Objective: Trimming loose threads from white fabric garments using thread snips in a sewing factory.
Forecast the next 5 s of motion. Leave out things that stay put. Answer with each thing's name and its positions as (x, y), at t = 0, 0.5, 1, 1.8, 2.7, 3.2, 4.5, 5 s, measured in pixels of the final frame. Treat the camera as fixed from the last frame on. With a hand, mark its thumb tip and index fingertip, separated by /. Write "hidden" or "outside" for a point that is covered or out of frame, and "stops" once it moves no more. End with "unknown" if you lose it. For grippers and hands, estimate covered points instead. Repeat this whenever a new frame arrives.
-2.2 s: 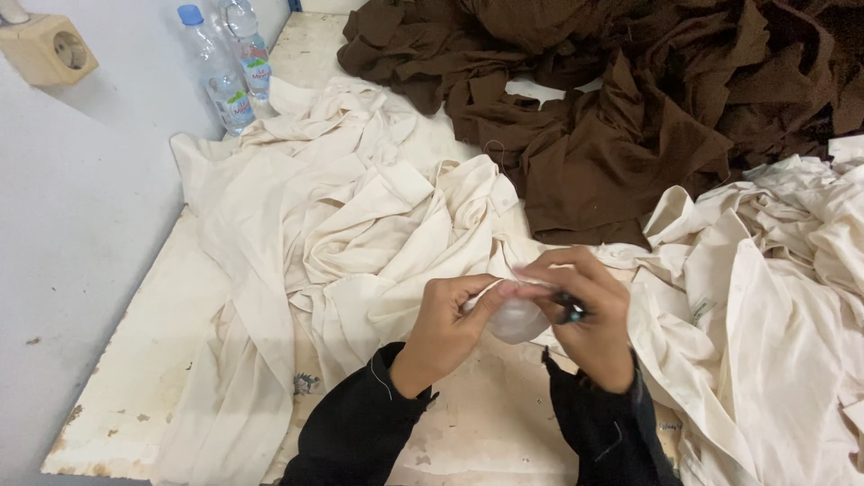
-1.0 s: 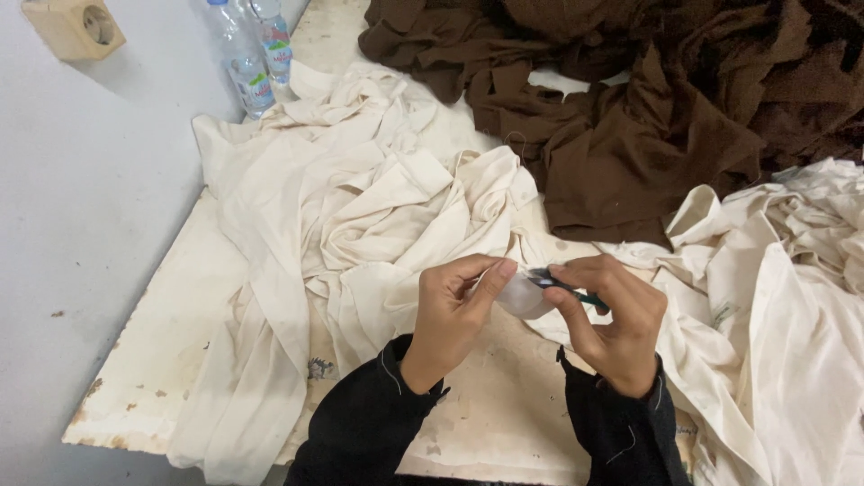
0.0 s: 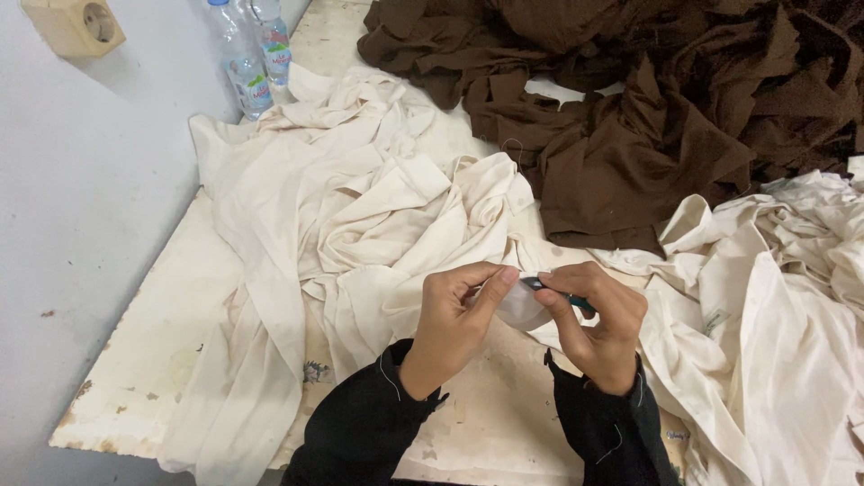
thread snips: (556, 292) (606, 300) (629, 320) (601, 309) (854, 428) (512, 346) outside (622, 389)
white garment: (421, 254) (428, 253) (439, 251) (437, 253) (473, 379) (457, 346) (523, 322) (478, 393)
left hand: (516, 270)/(529, 283) (516, 283)/(508, 293) (513, 302)/(492, 328) (544, 295)/(533, 302) (444, 474)/(451, 474) (429, 316)/(421, 307) (204, 389)/(234, 356) (411, 381)/(412, 366)
right hand: (533, 288)/(539, 282) (570, 266)/(578, 267) (610, 262)/(596, 279) (543, 308)/(554, 294) (784, 394)/(768, 349) (493, 348)/(516, 321) outside (599, 376)/(585, 357)

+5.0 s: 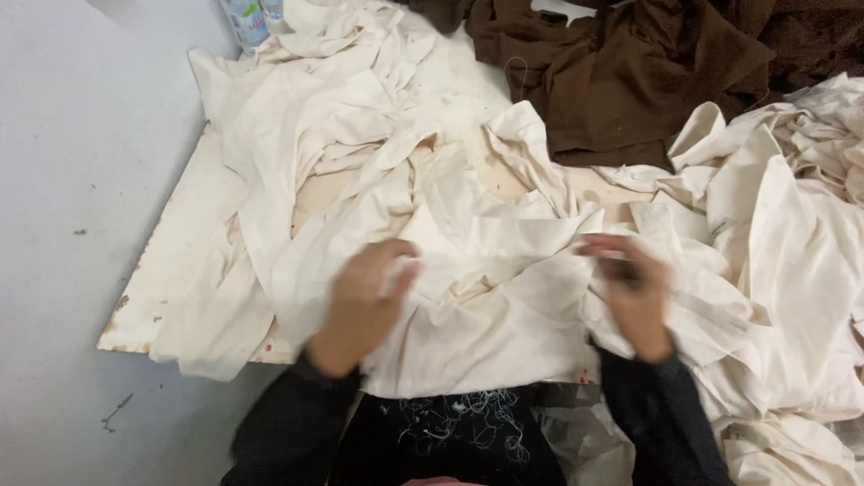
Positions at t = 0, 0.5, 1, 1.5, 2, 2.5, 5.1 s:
thread snips: (618, 269) (543, 265) (526, 297) (604, 305) (606, 281) (484, 297) hidden
white garment: (479, 277) (453, 271) (451, 272) (462, 262) (465, 264) (472, 268) hidden
left hand: (415, 262)/(415, 251) (378, 272)/(354, 248) (370, 241)/(374, 253) (354, 248)/(365, 244) (378, 244)/(364, 216) (441, 345)/(454, 313) (331, 200)/(322, 193)
right hand: (596, 260)/(583, 243) (542, 269)/(527, 248) (525, 299)/(517, 281) (592, 290)/(594, 285) (603, 252)/(620, 247) (453, 310)/(474, 285) unknown

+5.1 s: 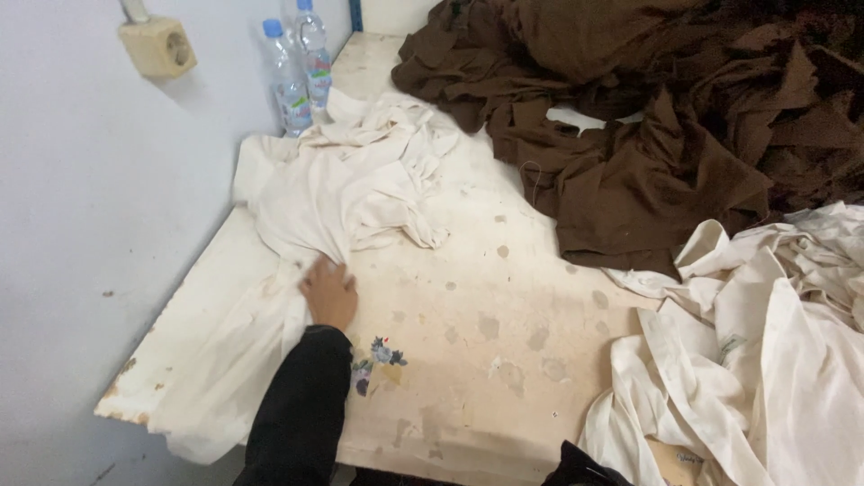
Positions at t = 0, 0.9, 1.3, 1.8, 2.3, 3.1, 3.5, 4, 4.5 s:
thread snips: hidden (535, 262) (463, 288) (480, 272) (744, 326) (762, 400) (652, 373) (611, 279) (630, 281)
white garment: (324, 223) (454, 274) (436, 271) (429, 278) (423, 378) (467, 371) (464, 369) (458, 296) (457, 297)
left hand: (355, 278)/(348, 269) (429, 291)/(431, 252) (413, 283)/(407, 240) (375, 271)/(356, 251) (263, 338)/(262, 337) (258, 380)/(290, 316) (330, 297)/(322, 265) (332, 256)/(278, 241) (303, 259)/(287, 264)

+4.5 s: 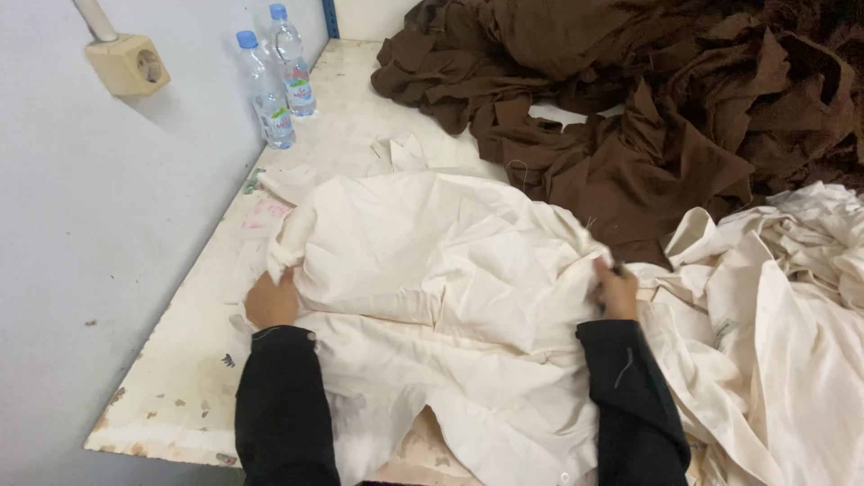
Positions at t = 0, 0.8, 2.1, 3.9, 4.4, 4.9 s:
thread snips: (616, 269) (754, 344) (523, 348) (547, 335) (594, 295) (599, 295)
white garment: (445, 297) (455, 328) (438, 345) (423, 326) (438, 299) (439, 295)
left hand: (288, 269)/(272, 275) (167, 322)/(190, 321) (390, 303)/(348, 292) (478, 248)/(518, 295) (484, 264)/(477, 291) (513, 289)/(504, 256)
right hand: (596, 256)/(602, 265) (781, 312)/(760, 322) (505, 350)/(503, 327) (512, 300)/(505, 298) (551, 286)/(551, 278) (562, 280)/(552, 280)

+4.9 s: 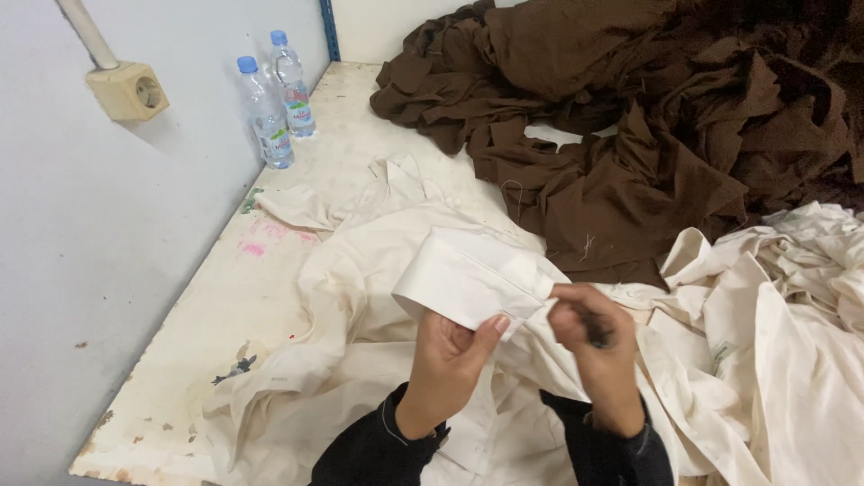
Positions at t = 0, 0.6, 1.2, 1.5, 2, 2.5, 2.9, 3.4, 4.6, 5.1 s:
thread snips: (594, 325) (596, 317) (569, 313) (548, 323) (546, 327) (560, 320) (622, 307) (565, 330) (633, 270) (576, 278)
left hand: (506, 320)/(498, 285) (501, 306)/(472, 263) (507, 309)/(494, 261) (523, 329)/(512, 273) (526, 334)/(521, 279) (508, 347)/(522, 262) (529, 311)/(531, 310) (510, 291)/(506, 297) (475, 300)/(498, 268) (500, 330)/(499, 331)
right hand: (556, 309)/(546, 309) (550, 290)/(557, 262) (549, 327)/(570, 278) (530, 329)/(550, 310) (528, 326)/(541, 315) (511, 349)/(547, 289) (578, 290)/(572, 314) (528, 316)/(533, 296) (602, 265)/(584, 261) (543, 269)/(549, 270)

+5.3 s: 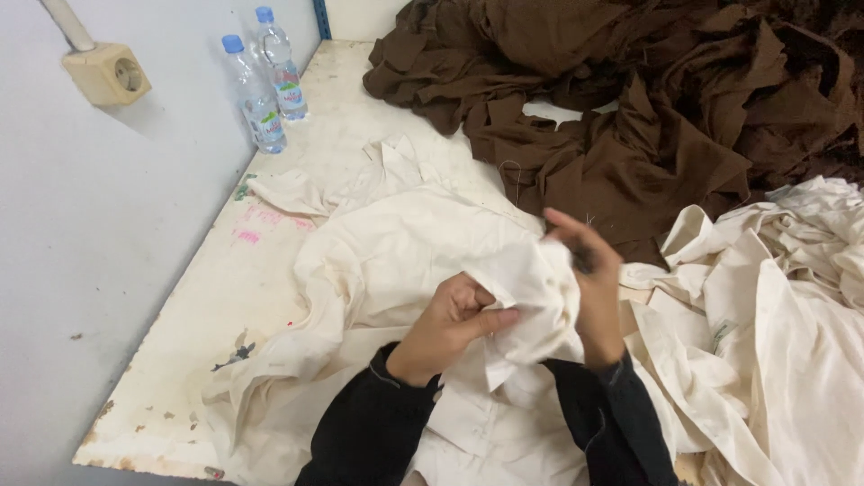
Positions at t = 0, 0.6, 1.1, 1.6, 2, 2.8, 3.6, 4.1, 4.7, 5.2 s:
thread snips: (582, 257) (578, 318) (587, 313) (586, 292) (549, 296) (533, 279) (608, 264) (614, 260) (586, 258) (582, 293)
white garment: (425, 311) (419, 316) (437, 310) (423, 310) (419, 309) (414, 314) (429, 313) (451, 316) (454, 320) (421, 308)
left hand: (522, 316)/(525, 305) (535, 313)/(530, 309) (534, 297)/(533, 301) (515, 290)/(513, 293) (516, 295)/(514, 295) (495, 290)/(510, 313) (487, 260)/(491, 294) (446, 259)/(472, 241) (453, 260)/(450, 218) (521, 305)/(530, 245)
right hand: (543, 248)/(547, 219) (529, 294)/(524, 294) (543, 284)/(538, 287) (567, 294)/(577, 275) (543, 296)/(544, 283) (513, 281)/(497, 285) (564, 250)/(558, 227) (579, 246)/(565, 232) (562, 256)/(554, 234) (546, 283)/(538, 293)

